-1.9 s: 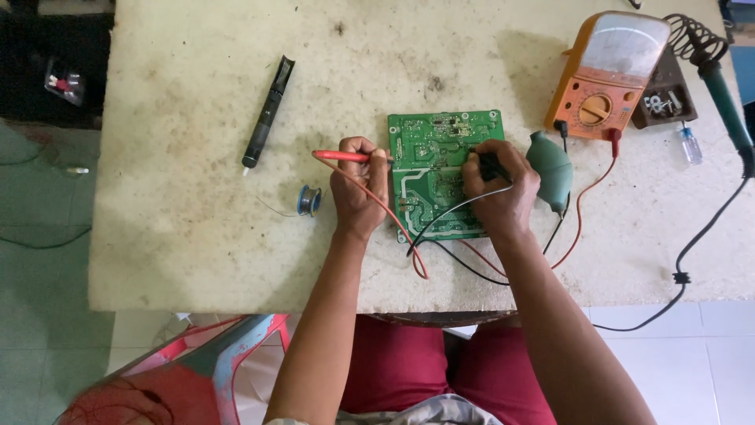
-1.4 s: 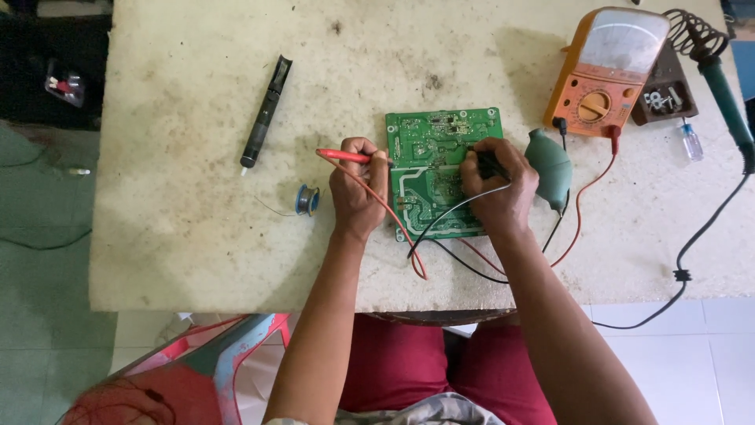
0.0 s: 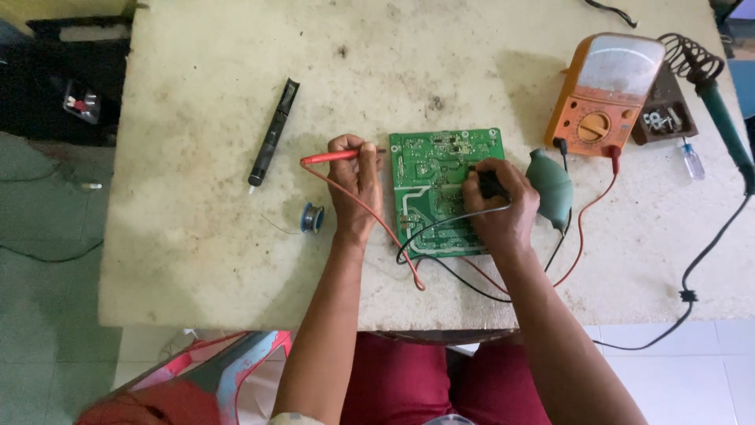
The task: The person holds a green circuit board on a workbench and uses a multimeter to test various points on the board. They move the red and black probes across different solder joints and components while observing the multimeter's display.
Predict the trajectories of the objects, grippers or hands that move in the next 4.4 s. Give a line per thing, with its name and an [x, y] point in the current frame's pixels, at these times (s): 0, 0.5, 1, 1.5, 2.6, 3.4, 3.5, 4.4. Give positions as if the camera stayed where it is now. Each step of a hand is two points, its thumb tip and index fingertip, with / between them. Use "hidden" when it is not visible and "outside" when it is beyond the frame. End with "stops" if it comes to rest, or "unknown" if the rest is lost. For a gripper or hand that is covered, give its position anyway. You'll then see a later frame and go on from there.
red multimeter probe: [340, 155] [353, 137] [359, 137] [362, 137] [361, 139] [360, 139] [360, 138] [367, 137]
left hand: [369, 144]/[364, 144] [384, 129]/[376, 130] [386, 132]/[380, 133] [389, 130]/[384, 133] stops

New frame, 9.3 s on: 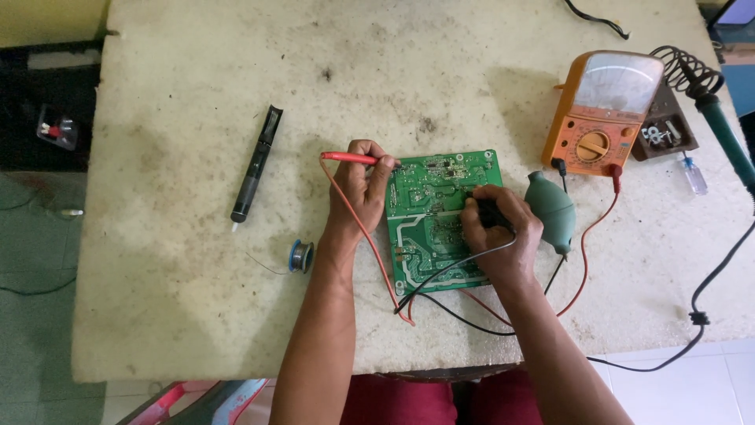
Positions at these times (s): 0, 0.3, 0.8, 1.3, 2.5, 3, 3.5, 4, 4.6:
red multimeter probe: [359, 158] [361, 158] [364, 160] [364, 159] [369, 160] [369, 159] [372, 160] [377, 160] [363, 157]
left hand: [390, 156]/[385, 160] [393, 157]/[388, 159] [395, 157]/[389, 159] [396, 157]/[389, 158] [400, 158]/[393, 159] [400, 158]/[394, 162] [404, 155]/[398, 160] [410, 159]/[399, 161] [394, 153]/[390, 158]

